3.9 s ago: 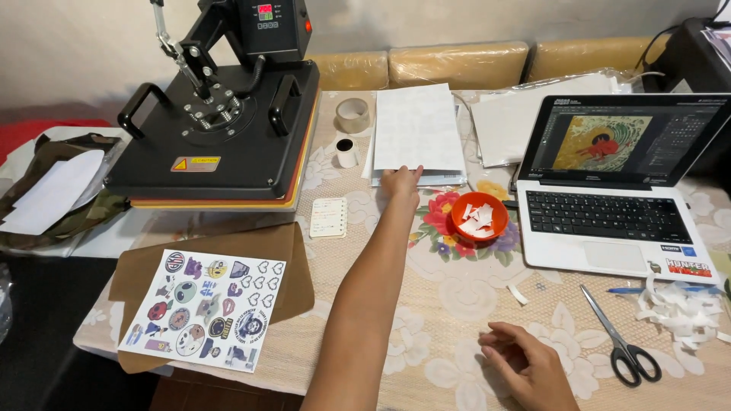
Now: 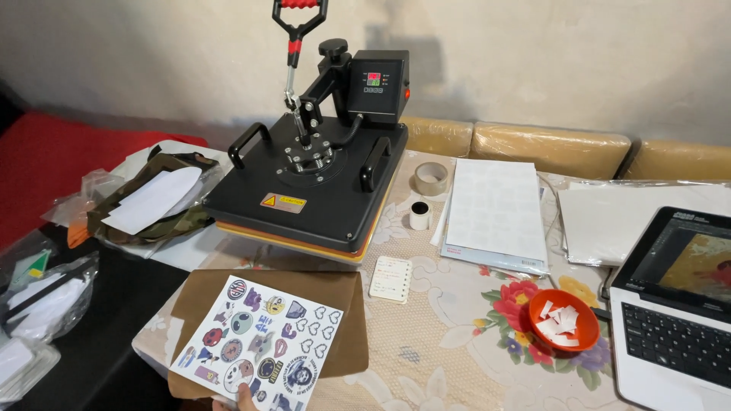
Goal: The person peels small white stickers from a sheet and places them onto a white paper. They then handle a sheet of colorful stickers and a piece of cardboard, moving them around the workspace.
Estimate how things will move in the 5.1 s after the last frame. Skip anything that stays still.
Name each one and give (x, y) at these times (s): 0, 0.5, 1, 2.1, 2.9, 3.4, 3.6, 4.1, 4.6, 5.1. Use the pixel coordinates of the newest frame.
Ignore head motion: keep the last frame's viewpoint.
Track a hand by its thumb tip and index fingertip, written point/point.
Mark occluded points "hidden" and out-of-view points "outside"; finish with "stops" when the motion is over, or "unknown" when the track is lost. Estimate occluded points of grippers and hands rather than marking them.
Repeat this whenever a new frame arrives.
colorful printed sticker sheet: hidden hidden (259, 349) outside outside outside (530, 401) (594, 380) (455, 273) (452, 361)

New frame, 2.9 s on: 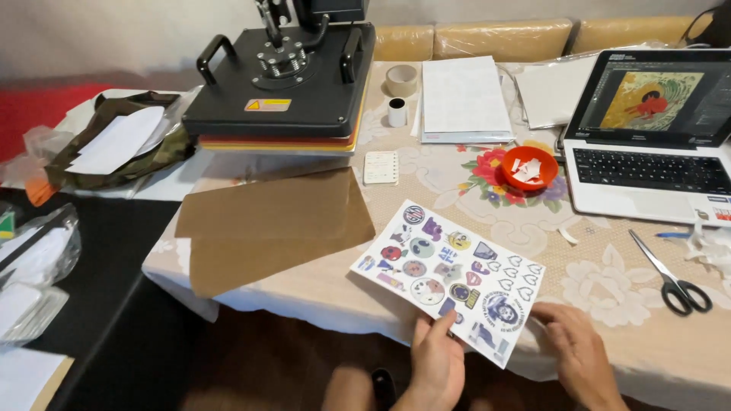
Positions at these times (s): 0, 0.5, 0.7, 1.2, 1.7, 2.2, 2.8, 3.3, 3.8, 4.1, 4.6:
colorful printed sticker sheet: (450, 277) (462, 222) (511, 165) (551, 81) (454, 70) (445, 205) (463, 255) (458, 258) (458, 257) (452, 252) (467, 253)
small white sticker strip: hidden hidden hidden hidden hidden hidden hidden hidden (551, 167) (556, 176) (632, 259)
left hand: (453, 311)/(443, 296) (513, 298)/(508, 299) (486, 268)/(480, 260) (467, 108)/(473, 88) (400, 52)/(393, 67) (414, 193)/(411, 204) (417, 246)/(417, 247) (420, 249)/(413, 242) (419, 246)/(414, 242) (416, 238)/(407, 235) (392, 250)/(380, 232)
right hand: (547, 328)/(532, 308) (568, 225)/(566, 201) (570, 152)/(552, 150) outside (604, 117)/(610, 110) (530, 192)/(526, 183) (524, 193)/(516, 178) (535, 175)/(529, 178) (547, 164)/(552, 172) (554, 173)/(554, 178) (644, 258)/(634, 253)

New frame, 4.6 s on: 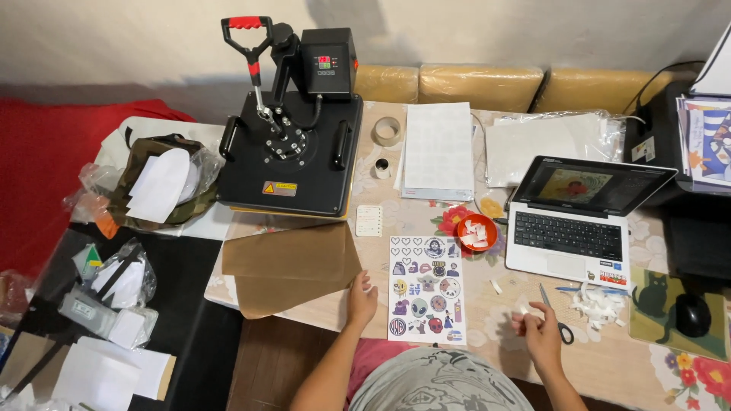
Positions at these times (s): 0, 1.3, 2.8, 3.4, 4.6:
colorful printed sticker sheet: (426, 289) (421, 289) (416, 280) (414, 282) (407, 296)
small white sticker strip: (524, 309) hidden (468, 303) (479, 296) hidden
left hand: (375, 286)/(367, 271) (392, 322)/(379, 312) (381, 312)/(379, 309) (382, 311)/(380, 315) (406, 226)/(400, 228)
right hand: (530, 312)/(528, 304) (439, 335)/(456, 314) (466, 312)/(462, 307) (479, 294)/(474, 295) (416, 202)/(418, 200)

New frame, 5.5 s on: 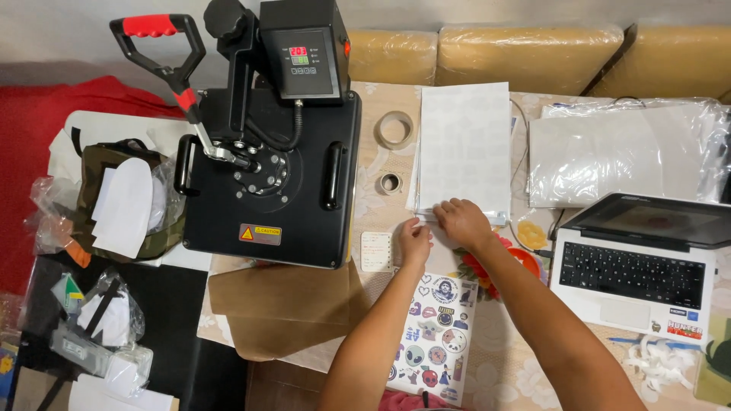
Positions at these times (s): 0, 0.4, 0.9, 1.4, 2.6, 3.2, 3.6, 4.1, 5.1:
white watermarked paper sheet: hidden hidden hidden hidden (432, 220) (450, 224) (445, 233) (444, 241) (419, 305)
left hand: (426, 226)/(416, 219) (422, 229)/(415, 221) (423, 229)/(415, 221) (425, 224)/(416, 220) (422, 223)/(424, 226) (434, 230)/(436, 238) (430, 244)/(432, 252) (421, 262)/(425, 271) (380, 343)/(378, 344)
right hand: (437, 220)/(439, 216) (440, 226)/(438, 223) (443, 227)/(439, 220) (441, 224)/(440, 219) (447, 233)/(447, 225) (447, 245)/(448, 234) (437, 255)/(444, 224) (450, 243)/(454, 221) (470, 346)/(466, 340)

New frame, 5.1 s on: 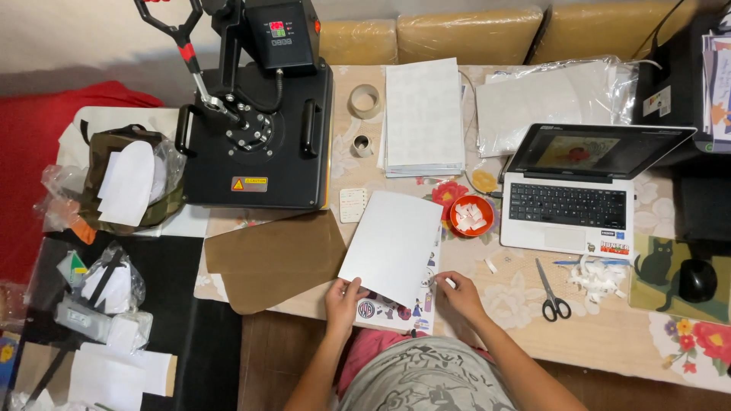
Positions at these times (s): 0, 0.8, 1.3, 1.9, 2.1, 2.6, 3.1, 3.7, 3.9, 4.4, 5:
white watermarked paper sheet: (392, 245) (390, 282) (403, 276) (403, 277) (403, 277) (399, 260) (424, 257) (456, 295) (449, 285) (453, 289) (457, 304)
left hand: (358, 278)/(358, 282) (405, 332)/(412, 331) (419, 339)/(416, 332) (381, 271)/(359, 265) (380, 269)/(364, 270) (371, 257)/(366, 251) (376, 254)/(380, 240) (405, 289)/(410, 277) (404, 287)/(409, 281) (404, 299)/(409, 281) (402, 317)/(409, 295)
right hand: (437, 278)/(435, 276) (437, 284)/(432, 299) (432, 296)/(438, 294) (436, 287)/(442, 284) (434, 283)/(438, 284) (437, 262)/(437, 257) (497, 240)/(483, 231) (526, 218)/(509, 200) (509, 237)/(509, 223) (543, 235)/(535, 241) (543, 258)/(546, 253)

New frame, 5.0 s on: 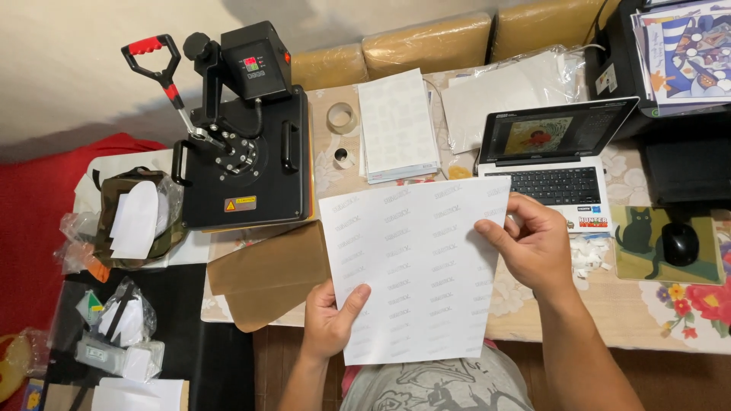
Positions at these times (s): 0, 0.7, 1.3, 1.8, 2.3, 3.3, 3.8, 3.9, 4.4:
white watermarked paper sheet: (413, 272) (400, 271) (404, 275) (386, 257) (387, 252) (401, 266) (382, 255) (380, 252) (388, 234)
left hand: (364, 290)/(372, 270) (349, 289)/(355, 269) (353, 292)/(360, 277) (338, 281)/(343, 267) (340, 274)/(345, 256) (352, 292)/(361, 283) (334, 280)/(340, 267) (332, 274)/(340, 261) (343, 254)/(350, 237)
right hand: (483, 220)/(487, 216) (509, 223)/(502, 226) (529, 200)/(520, 212) (519, 330)/(538, 350) unknown

